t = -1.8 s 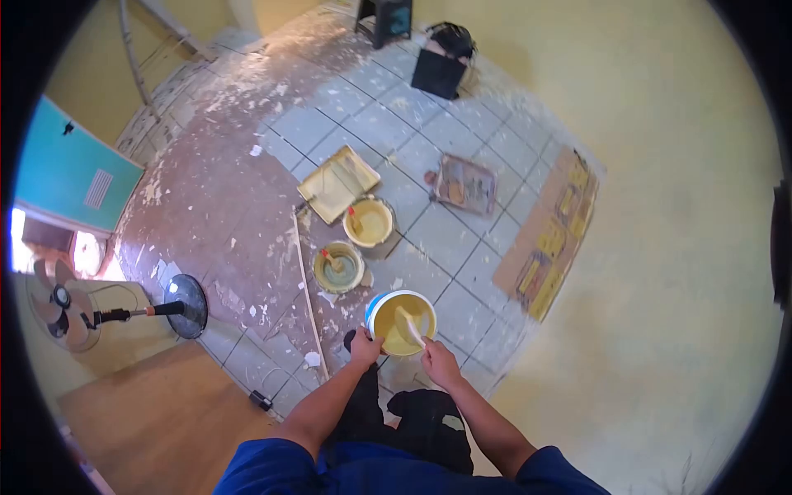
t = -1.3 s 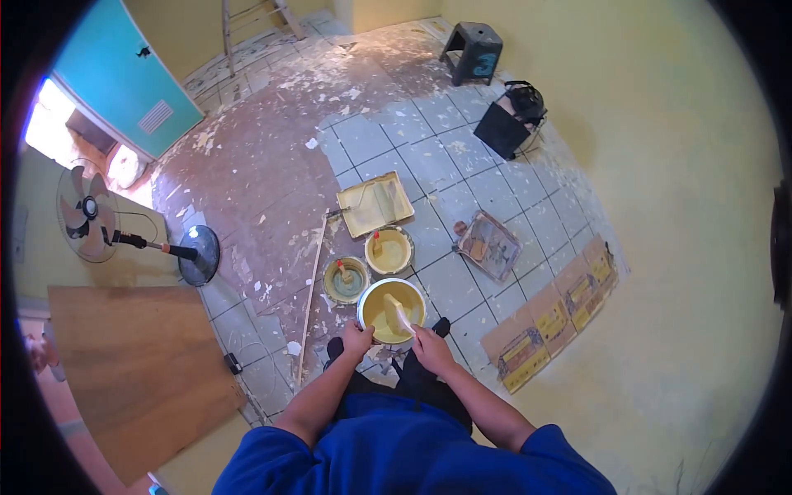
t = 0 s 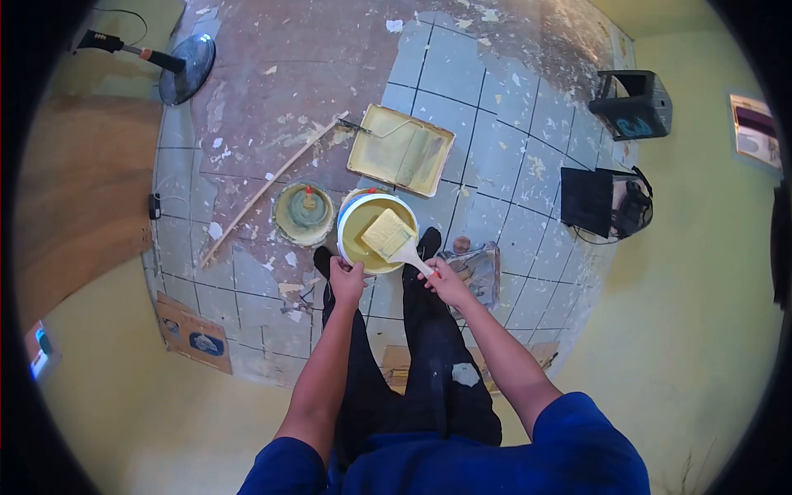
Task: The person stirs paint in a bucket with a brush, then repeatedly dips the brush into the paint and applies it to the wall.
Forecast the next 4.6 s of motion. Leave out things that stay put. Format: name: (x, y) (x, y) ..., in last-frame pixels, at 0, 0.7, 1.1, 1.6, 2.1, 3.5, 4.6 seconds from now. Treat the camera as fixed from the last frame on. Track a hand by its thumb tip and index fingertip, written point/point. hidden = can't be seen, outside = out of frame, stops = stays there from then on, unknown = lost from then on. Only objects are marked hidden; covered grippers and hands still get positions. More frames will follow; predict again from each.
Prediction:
white and blue paint bucket: (376, 231) (393, 218) (381, 199) (375, 171) (380, 186) (396, 191) (360, 206)
wide paintbrush with orange-tipped handle: (400, 245) (409, 218) (398, 198) (375, 177) (385, 184) (425, 205) (438, 179)
left hand: (359, 261)/(350, 261) (381, 247)/(371, 246) (373, 230)/(361, 232) (367, 203)/(354, 206) (372, 216)/(359, 219) (388, 219)/(371, 217) (361, 235)/(350, 237)
right hand: (426, 277)/(423, 267) (436, 250)/(435, 235) (418, 209)/(420, 196) (396, 182)/(398, 175) (404, 192)/(407, 185) (450, 230)/(447, 222) (445, 199)/(450, 198)

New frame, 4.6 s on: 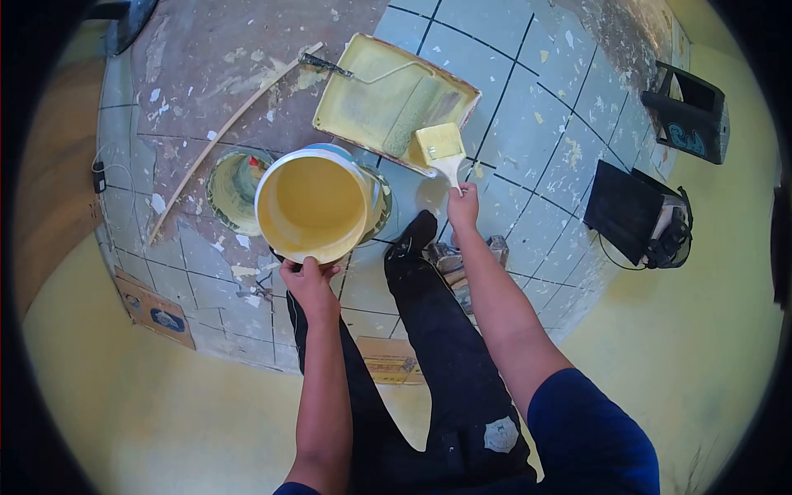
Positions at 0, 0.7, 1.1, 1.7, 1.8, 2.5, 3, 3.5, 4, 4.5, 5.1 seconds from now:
white and blue paint bucket: (314, 204) (232, 261) (207, 282) (202, 287) (204, 285) (190, 393) outside outside outside outside (114, 473)
wide paintbrush with orange-tipped handle: (447, 157) (355, 216) (334, 208) (330, 225) (330, 229) (325, 253) (325, 253) hidden hidden hidden hidden
narrow paintbrush with red-tipped handle: (252, 168) (252, 168) (252, 168) (248, 176) (251, 181) (141, 370) hidden outside outside hidden hidden
left hand: (312, 256)/(298, 253) (242, 312)/(237, 305) (220, 321)/(221, 318) (211, 321)/(214, 319) (212, 320)/(216, 320) (215, 423)/(211, 412) outside outside outside outside (128, 485)/(134, 485)
right hand: (452, 188)/(460, 186) (377, 237)/(381, 224) (348, 230)/(351, 219) (254, 178)/(252, 173) (256, 181)/(256, 177) (157, 407)/(154, 388) unknown

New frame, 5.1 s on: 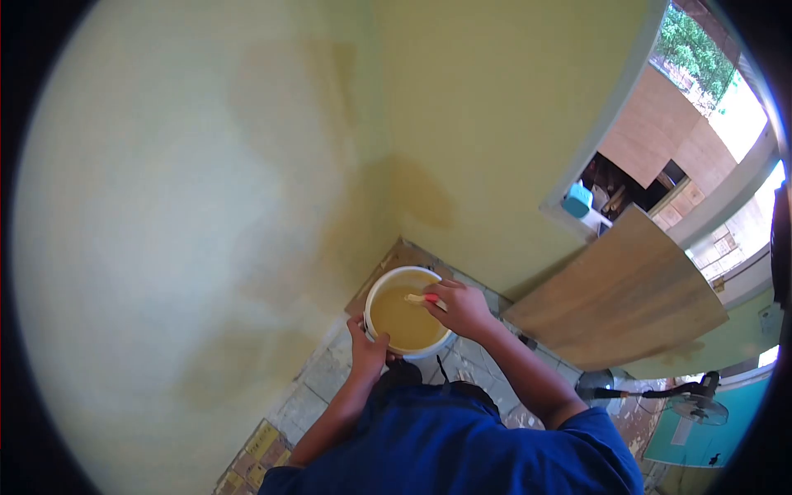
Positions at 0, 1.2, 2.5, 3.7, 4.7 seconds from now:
white and blue paint bucket: (410, 312) (390, 194) (366, 220) (370, 226) (371, 227)
narrow paintbrush with red-tipped handle: (422, 299) (420, 116) (389, 49) (392, 76) (389, 48)
left hand: (385, 337)/(365, 318) (371, 214)/(353, 212) (341, 235)/(330, 227) (344, 240)/(333, 231) (347, 241)/(336, 233)
right hand: (427, 303)/(430, 294) (445, 113)/(435, 116) (406, 52)/(398, 52) (399, 69)/(398, 77) (407, 55)/(397, 56)

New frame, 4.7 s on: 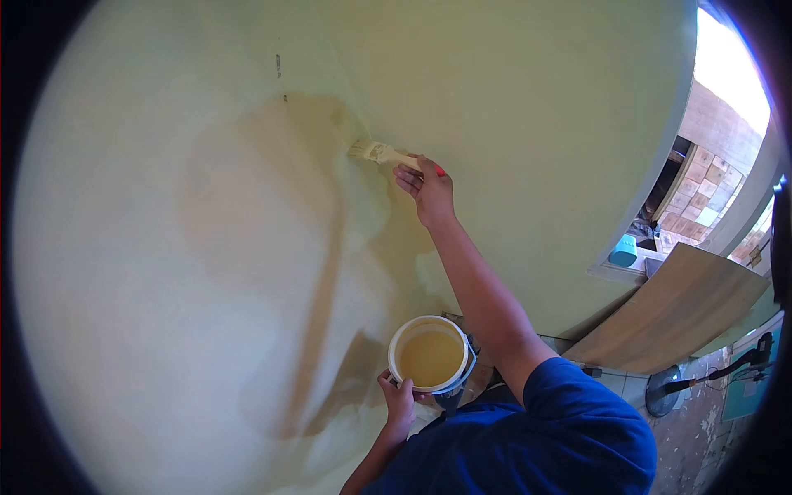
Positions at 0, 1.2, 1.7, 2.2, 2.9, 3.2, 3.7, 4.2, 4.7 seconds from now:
white and blue paint bucket: (431, 355) (421, 372) (417, 374) (417, 373) (417, 375) (416, 379) (416, 377) (455, 403) (473, 409)
narrow paintbrush with red-tipped handle: (395, 156) (406, 234) (381, 152) (376, 113) (386, 148) (386, 150) (422, 304) (453, 400) (471, 406)
left hand: (411, 378)/(395, 370) (400, 393)/(384, 384) (397, 395)/(382, 386) (398, 395)/(383, 386) (397, 397)/(381, 389) (398, 401)/(382, 392) (402, 406)/(381, 399) (449, 435)/(422, 429) (468, 441)/(440, 436)
right hand: (420, 161)/(408, 163) (418, 222)/(417, 229) (410, 157)/(400, 160) (392, 103)/(387, 113) (397, 140)/(397, 151) (410, 150)/(401, 151) (438, 292)/(432, 289) (457, 403)/(455, 396) (474, 409)/(475, 400)

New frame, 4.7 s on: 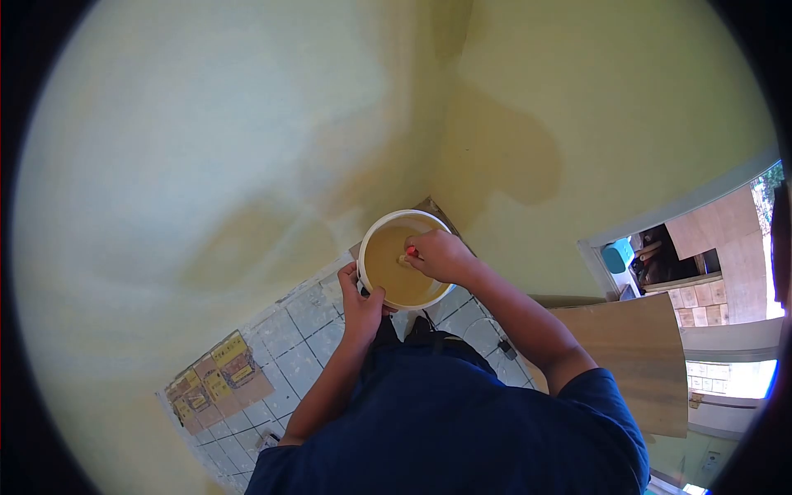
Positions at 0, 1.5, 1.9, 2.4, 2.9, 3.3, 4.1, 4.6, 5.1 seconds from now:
white and blue paint bucket: (407, 259) (440, 245) (443, 210) (426, 166) (413, 170) (414, 179) (411, 178) (406, 183) (402, 185)
narrow paintbrush with red-tipped handle: (407, 255) (479, 249) (487, 202) (496, 68) (478, 72) outside outside (466, 96) (478, 42)
left hand: (381, 288)/(361, 265) (405, 266)/(389, 247) (407, 228)/(391, 213) (390, 175)/(380, 160) (378, 172)/(373, 157) (379, 180)/(376, 164) (376, 180)/(372, 164) (372, 186)/(368, 171) (368, 188)/(364, 173)
right hand: (408, 259)/(414, 253) (497, 258)/(498, 246) (517, 208)/(510, 203) (521, 88)/(514, 85) (496, 82)/(489, 83) outside outside/(503, 4) (482, 99)/(476, 102) (497, 56)/(489, 52)

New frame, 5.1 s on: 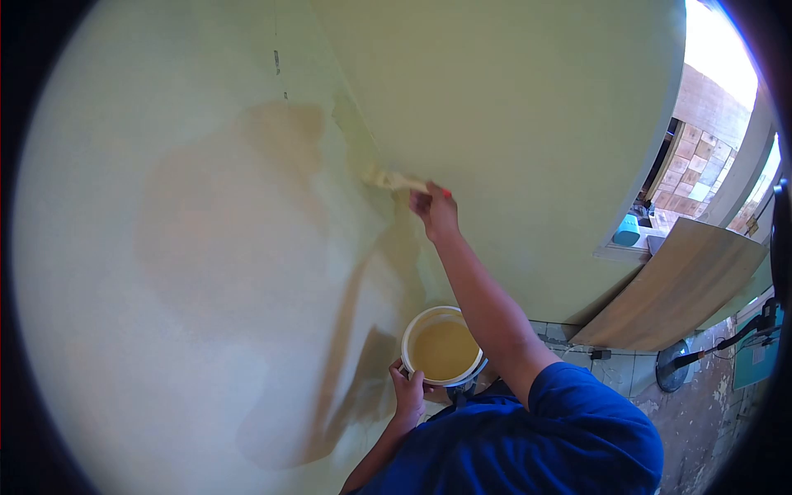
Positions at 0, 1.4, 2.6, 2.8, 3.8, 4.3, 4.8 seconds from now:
white and blue paint bucket: (443, 346) (444, 346) (448, 361) (452, 368) (446, 382) (448, 383) (440, 387)
narrow paintbrush with red-tipped handle: (406, 183) (387, 98) (435, 240) (420, 211) (420, 176) (429, 218) (456, 284)
left hand: (421, 371)/(406, 360) (421, 369)/(405, 359) (429, 387)/(411, 380) (437, 394)/(418, 388) (435, 411)/(417, 409) (436, 411)/(418, 408) (431, 416)/(411, 416)
right hand: (430, 184)/(421, 185) (406, 94)/(400, 104) (445, 234)/(442, 239) (429, 205)/(426, 211) (446, 180)/(438, 180) (440, 213)/(436, 215) (480, 268)/(472, 278)

